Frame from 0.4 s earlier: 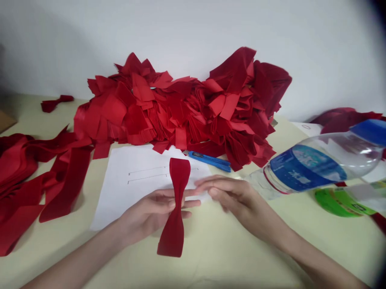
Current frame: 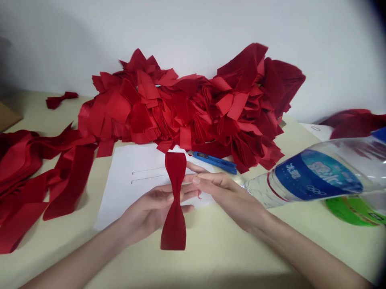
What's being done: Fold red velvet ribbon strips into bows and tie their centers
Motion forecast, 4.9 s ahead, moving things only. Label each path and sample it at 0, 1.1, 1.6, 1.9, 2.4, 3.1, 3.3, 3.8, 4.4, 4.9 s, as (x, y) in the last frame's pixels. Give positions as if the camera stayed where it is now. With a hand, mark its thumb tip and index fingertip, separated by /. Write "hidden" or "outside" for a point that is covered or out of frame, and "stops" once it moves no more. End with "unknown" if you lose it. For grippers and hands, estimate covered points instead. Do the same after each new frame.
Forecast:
red velvet ribbon bow: (176, 201) (183, 205) (180, 200) (179, 200) (180, 200) (182, 202) (182, 197) (181, 197) (184, 204) (186, 208)
thin red thread: (200, 193) (194, 190) (207, 194) (193, 194) (194, 196) (193, 195) (192, 194) (238, 198) stops
left hand: (178, 197)/(193, 184) (184, 203)/(193, 201) (181, 197)/(187, 200) (181, 196)/(186, 203) (182, 198)/(185, 202) (184, 198)/(190, 201) (183, 193)/(187, 196) (184, 196)/(188, 197) (186, 200)/(187, 205) (187, 206)/(188, 206)
right hand: (193, 179)/(185, 196) (191, 181)/(193, 211) (203, 233)/(207, 233) (186, 198)/(184, 191) (199, 190)/(200, 198) (197, 190)/(198, 201) (195, 188)/(198, 198) (187, 195)/(191, 203) (188, 201)/(193, 205) (189, 207)/(194, 208)

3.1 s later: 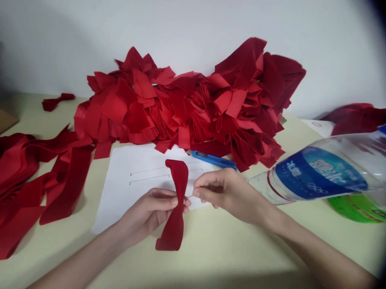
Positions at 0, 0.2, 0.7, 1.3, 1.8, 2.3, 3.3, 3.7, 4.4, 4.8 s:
red velvet ribbon bow: (180, 203) (180, 198) (179, 198) (182, 205) (184, 210) (180, 203) (182, 213) (179, 210) (213, 262) (186, 238)
thin red thread: (190, 197) (189, 196) (240, 201) (239, 201) (241, 203) (185, 198) hidden hidden hidden hidden
left hand: (182, 199)/(188, 202) (182, 195)/(185, 197) (182, 197)/(186, 198) (184, 202)/(186, 206) (185, 208)/(186, 208) (181, 198)/(182, 202) (182, 210)/(179, 214) (181, 206)/(184, 210) (196, 287)/(193, 280) (191, 234)/(190, 243)
right hand: (195, 191)/(197, 202) (193, 189)/(196, 199) (185, 196)/(189, 204) (187, 203)/(192, 206) (187, 209)/(192, 209) (188, 193)/(193, 202) (185, 218)/(178, 211) (183, 214)/(185, 210) (195, 254)/(197, 251) (201, 236)/(200, 244)

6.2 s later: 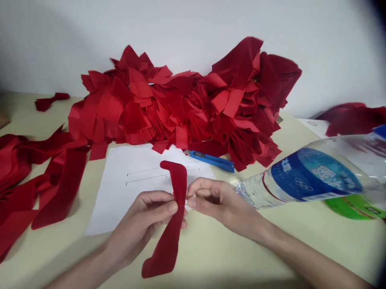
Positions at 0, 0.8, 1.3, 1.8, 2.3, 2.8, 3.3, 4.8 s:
red velvet ribbon bow: (180, 208) (181, 206) (182, 204) (181, 206) (184, 206) (184, 207) (184, 206) (215, 288)
left hand: (180, 202)/(183, 210) (182, 203)/(184, 210) (182, 199)/(185, 207) (184, 204)/(182, 213) (181, 196)/(184, 214) (182, 199)/(182, 213) (182, 198)/(182, 212) outside
right hand: (187, 199)/(191, 203) (183, 209)/(183, 211) (181, 209)/(184, 210) (183, 207)/(185, 209) (184, 208)/(190, 211) (185, 209)/(191, 211) (185, 208)/(188, 210) (205, 287)/outside

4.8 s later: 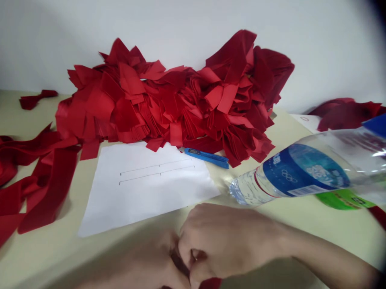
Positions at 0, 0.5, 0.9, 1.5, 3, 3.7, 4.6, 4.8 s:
red velvet ribbon bow: (208, 283) (182, 244) (184, 266) (192, 265) (177, 206) (172, 201) (166, 194) (166, 195)
blue utility knife: (206, 157) (206, 157) (206, 157) (206, 157) (206, 157) (206, 157) (203, 169) (198, 177)
clear water bottle with blue label: (305, 170) (304, 169) (308, 179) (308, 192) (297, 182) (291, 162) stops
left hand: outside (181, 251)/(185, 237) (188, 260)/(188, 262) (188, 261)/(190, 271) (180, 203)/(185, 201) (175, 196)/(179, 204) (170, 188)/(174, 195) (169, 187)/(172, 194)
right hand: (199, 282)/(213, 284) (200, 225)/(200, 230) (191, 241)/(193, 254) (190, 241)/(187, 259) (180, 204)/(182, 212) (199, 178)/(189, 171) (199, 173)/(192, 168) (189, 185)/(186, 174)

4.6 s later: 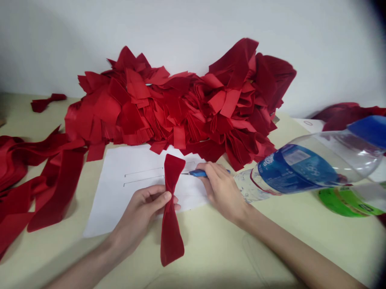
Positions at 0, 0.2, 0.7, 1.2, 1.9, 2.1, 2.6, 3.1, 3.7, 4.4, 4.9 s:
red velvet ribbon bow: (169, 197) (170, 197) (170, 197) (168, 196) (166, 198) (167, 198) (177, 202) (177, 203) (180, 206) stops
blue utility knife: (206, 173) (201, 180) (211, 176) (213, 173) (199, 185) (200, 185) (205, 176) (209, 174) stops
left hand: (173, 190)/(177, 198) (173, 190)/(175, 196) (174, 191)/(174, 199) (171, 188)/(172, 198) (174, 189)/(172, 198) (174, 190)/(172, 201) (184, 204)/(185, 218) (180, 197)/(182, 204) (182, 200)/(181, 210) (184, 207)/(188, 199) (182, 204)/(186, 196)
right hand: (202, 176)/(195, 171) (192, 188)/(189, 177) (210, 180)/(202, 169) (211, 179)/(207, 166) (189, 199)/(189, 190) (188, 198)/(189, 189) (191, 183)/(193, 175) (181, 208)/(184, 202) (185, 203)/(186, 212) (188, 203)/(191, 207) (188, 204)/(190, 210)

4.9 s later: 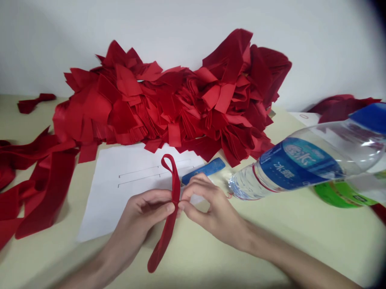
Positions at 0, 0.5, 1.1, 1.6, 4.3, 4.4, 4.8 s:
red velvet ribbon bow: (176, 206) (177, 206) (180, 205) (177, 180) hidden hidden hidden
left hand: (176, 203)/(181, 194) (177, 206)/(181, 198) (175, 220)/(176, 224) (144, 185)/(146, 180) unknown
right hand: (182, 203)/(185, 208) (179, 202)/(187, 205) (188, 193)/(191, 191) (207, 167)/(207, 164) unknown

